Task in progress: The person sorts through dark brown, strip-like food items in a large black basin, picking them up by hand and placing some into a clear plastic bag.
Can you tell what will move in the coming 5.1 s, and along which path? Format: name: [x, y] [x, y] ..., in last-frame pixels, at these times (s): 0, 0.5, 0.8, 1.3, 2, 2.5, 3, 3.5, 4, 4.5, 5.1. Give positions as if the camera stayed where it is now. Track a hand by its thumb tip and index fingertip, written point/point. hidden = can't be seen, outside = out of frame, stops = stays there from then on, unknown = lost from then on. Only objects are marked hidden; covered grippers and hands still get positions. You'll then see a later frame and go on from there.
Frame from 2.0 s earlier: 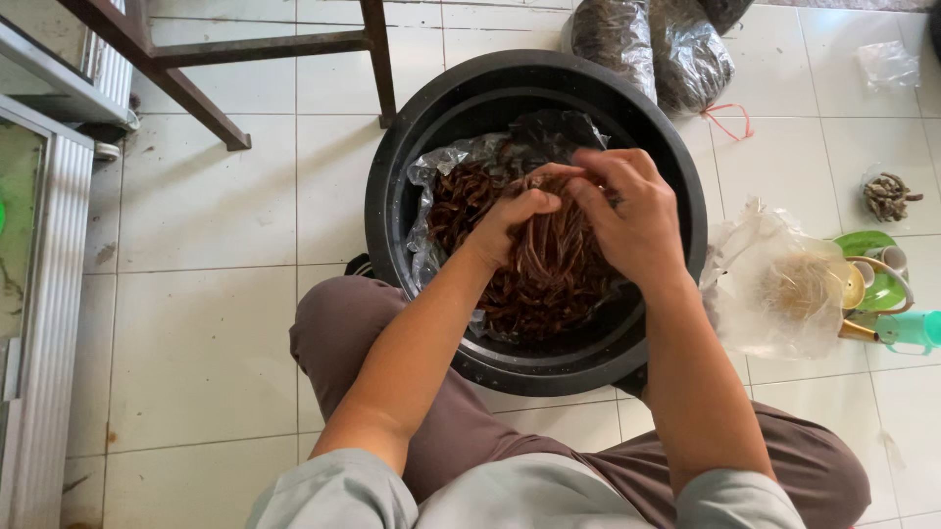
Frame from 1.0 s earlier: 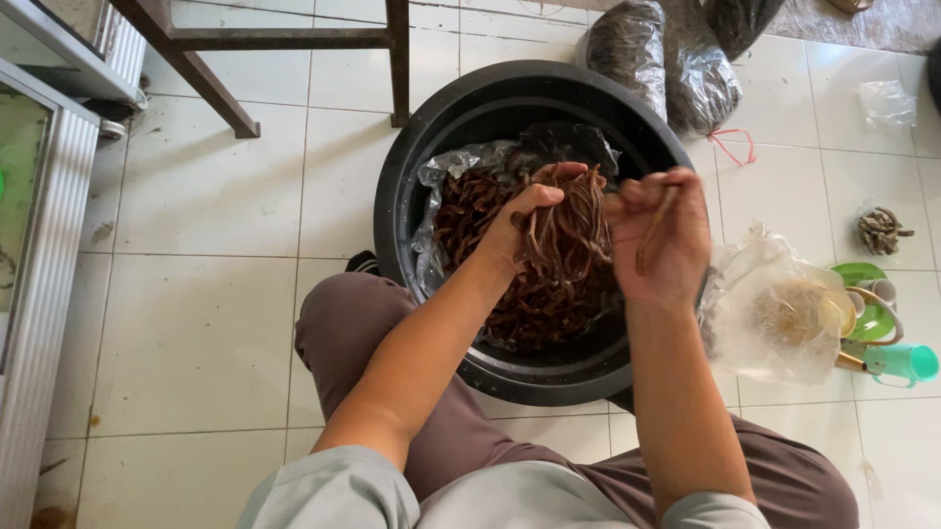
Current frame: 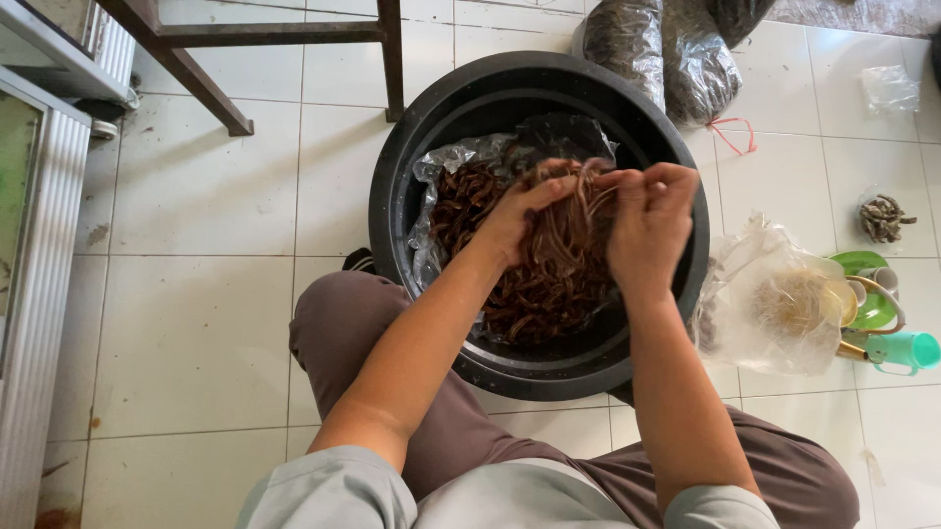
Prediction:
bunch of dark brown strips: [562, 229] [546, 213] [549, 215] [568, 247] [560, 243] [550, 219] [556, 235] [548, 224] [544, 212] [549, 223] [547, 223]
dark brown strip: hidden [612, 215] [641, 235] hidden hidden hidden hidden hidden hidden hidden hidden
left hand: [563, 183]/[576, 170] [544, 174]/[563, 168] [557, 179]/[568, 170] [577, 213]/[595, 200] [567, 204]/[579, 193] [542, 181]/[559, 168] [551, 196]/[558, 195] [554, 180]/[575, 169] [551, 166]/[570, 165] [543, 166]/[572, 170] [555, 169]/[565, 187]
right hand: [632, 169]/[648, 181] [641, 205]/[658, 203] [687, 202]/[685, 198] [643, 165]/[647, 160] [582, 208]/[583, 187] [691, 211]/[704, 205] [629, 184]/[625, 182] [571, 211]/[585, 190] [569, 220]/[578, 203] [635, 216]/[633, 201] [539, 251]/[556, 201]

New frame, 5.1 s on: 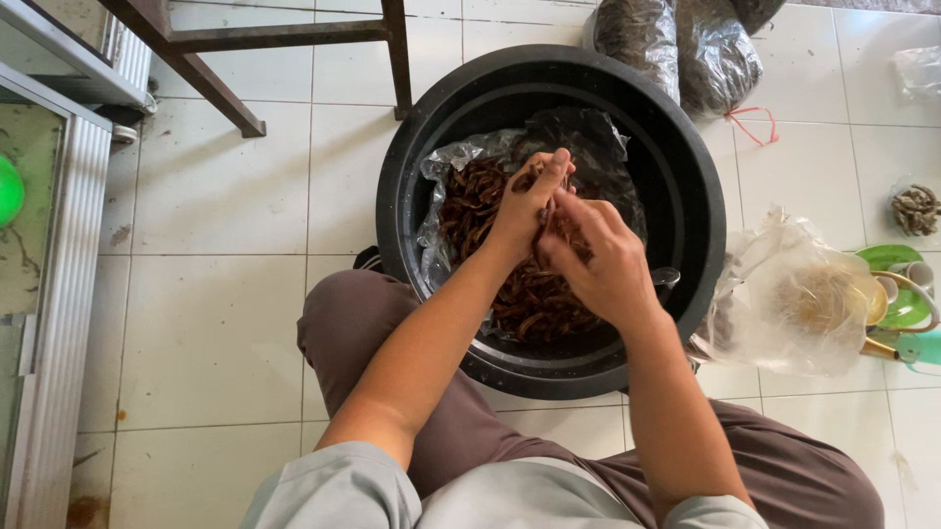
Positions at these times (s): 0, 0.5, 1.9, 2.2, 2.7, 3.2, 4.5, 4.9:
bunch of dark brown strips: [553, 210] [556, 219] [562, 220] [561, 213] [578, 231] [580, 240] stops
left hand: [560, 155]/[571, 172] [557, 155]/[571, 172] [576, 176]/[579, 183] [559, 160]/[568, 168] [593, 190]/[612, 191] [602, 204]/[614, 208] [599, 195]/[612, 202] [609, 224]/[608, 215]
right hand: [543, 241]/[559, 188] [671, 181]/[668, 170] [583, 209]/[576, 197] [637, 190]/[624, 185] [638, 193]/[632, 185] [706, 202]/[705, 189] [740, 214]/[739, 206] [626, 220]/[619, 208]

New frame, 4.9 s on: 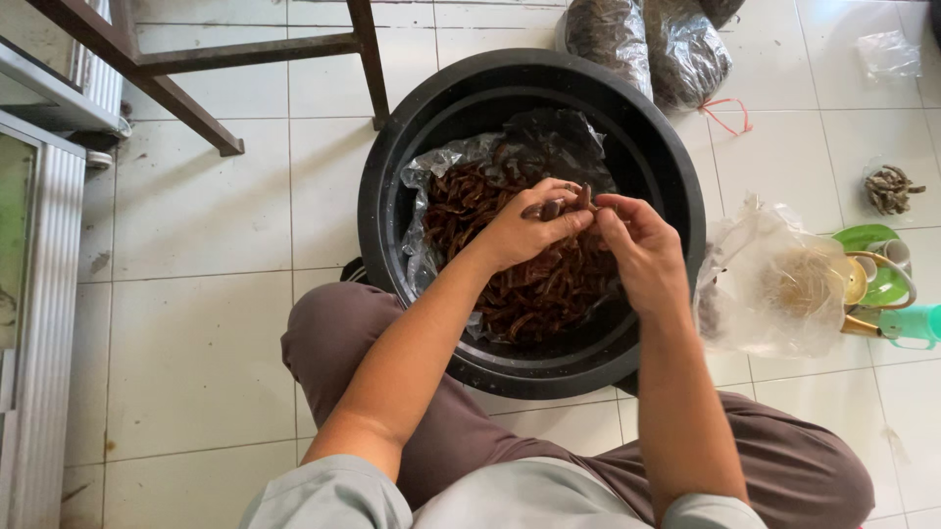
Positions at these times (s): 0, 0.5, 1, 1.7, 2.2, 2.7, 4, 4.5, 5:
bunch of dark brown strips: [559, 235] [548, 230] [556, 243] [546, 233] [534, 208] [540, 210] [518, 197] [530, 210] [526, 207]
dark brown strip: [588, 201] [669, 203] hidden hidden hidden hidden hidden hidden hidden
left hand: [588, 218]/[588, 209] [569, 182]/[581, 179] [598, 229]/[596, 224] [564, 181]/[565, 218] [540, 170]/[540, 167] [546, 190]/[544, 143] [521, 173]/[525, 126] [542, 178]/[546, 138] [547, 170]/[545, 137]
right hand: [606, 213]/[599, 202] [732, 206]/[727, 191] [691, 201]/[683, 190] [626, 198]/[627, 180] [625, 197]/[636, 181] [568, 220]/[577, 196] [585, 167]/[582, 161] [625, 148]/[624, 127] [611, 160]/[611, 151]

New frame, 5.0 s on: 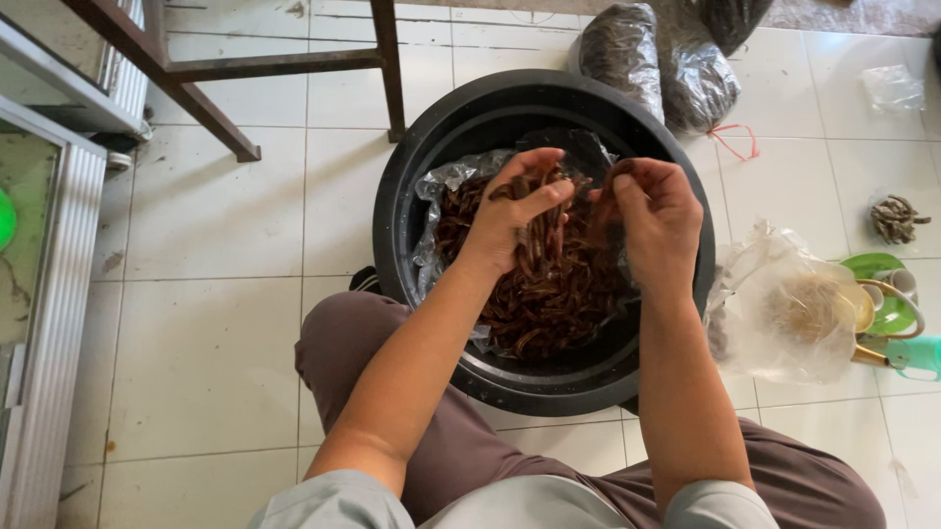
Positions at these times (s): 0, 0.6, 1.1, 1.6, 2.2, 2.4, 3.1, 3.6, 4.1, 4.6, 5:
bunch of dark brown strips: [541, 223] [543, 223] [538, 231] [520, 218] [528, 241] [518, 229] [549, 229] [531, 208] [528, 207] [508, 206] [556, 265]
left hand: [562, 188]/[560, 157] [551, 175]/[561, 179] [554, 198]/[559, 177] [524, 177]/[518, 167] [541, 200]/[534, 183] [528, 184]/[522, 173] [567, 191]/[562, 165] [538, 170]/[529, 159] [513, 158]/[511, 162] [498, 161]/[490, 161] [576, 232]/[573, 210]
right hand: [624, 180]/[625, 172] [613, 184]/[611, 169] [567, 211]/[578, 190] [663, 188]/[682, 172] [596, 209]/[593, 194] [630, 200]/[637, 181] [599, 198]/[592, 197] [581, 218]/[586, 195] [578, 232]/[576, 229] [620, 222]/[616, 197] [583, 250]/[580, 225]

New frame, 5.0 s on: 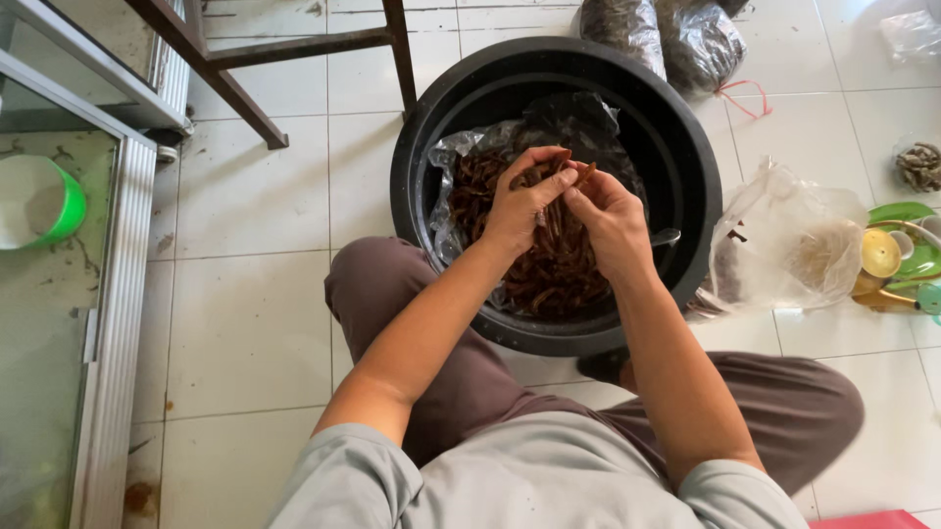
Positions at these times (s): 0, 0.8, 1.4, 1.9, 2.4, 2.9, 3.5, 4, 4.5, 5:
bunch of dark brown strips: [550, 206] [509, 226] [509, 226] [502, 224] [516, 221] [560, 233] [569, 231] [542, 226] stops
left hand: [566, 171]/[564, 152] [507, 178]/[495, 167] [505, 173]/[521, 166] [494, 185]/[504, 160] [511, 180]/[522, 158] [572, 198]/[575, 165] [583, 215]/[594, 175] [539, 201]/[530, 164] [536, 182]/[520, 163] [539, 175]/[535, 171]
right hand: [572, 187]/[571, 165] [592, 194]/[602, 165] [532, 209]/[537, 182] [535, 206]/[541, 182] [589, 180]/[599, 153] [580, 229]/[569, 223] [585, 227]/[574, 231] [665, 193]/[650, 195] [554, 226]/[553, 213] [574, 211]/[578, 183]

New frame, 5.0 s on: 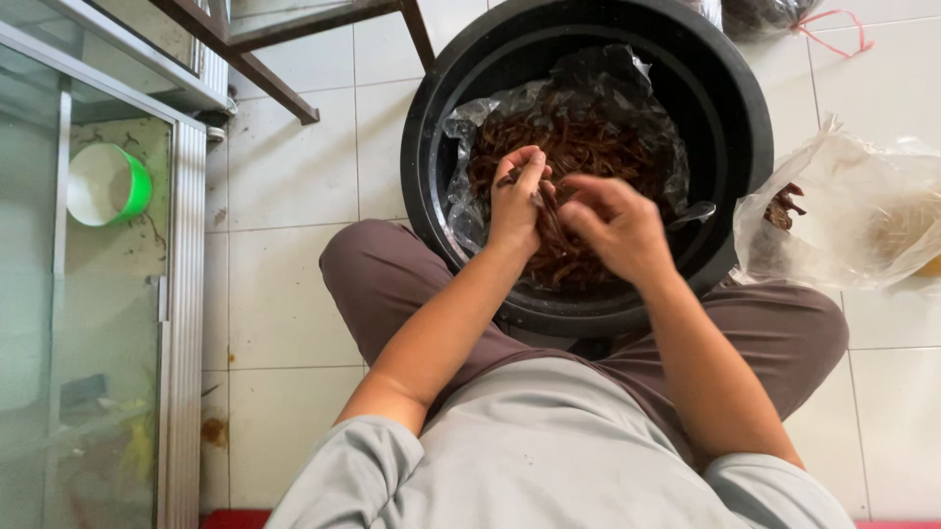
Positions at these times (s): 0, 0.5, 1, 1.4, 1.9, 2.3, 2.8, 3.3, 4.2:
bunch of dark brown strips: [545, 209] [546, 208] [534, 203] [531, 203] [529, 211] [533, 220] [541, 227] [530, 223] [535, 218]
left hand: [542, 157]/[540, 152] [565, 166]/[564, 165] [533, 163]/[534, 161] [525, 159]/[543, 155] [509, 158]/[535, 139] [553, 204]/[561, 154] [551, 196]/[550, 164] [524, 171]/[538, 153] [533, 173]/[540, 153]
right hand: [573, 200]/[578, 169] [586, 176]/[581, 175] [577, 187]/[585, 153] [592, 170]/[601, 138] [589, 175]/[598, 143] [564, 201]/[555, 196] [669, 161]/[660, 154] [601, 182]/[604, 160] [652, 165]/[650, 158]

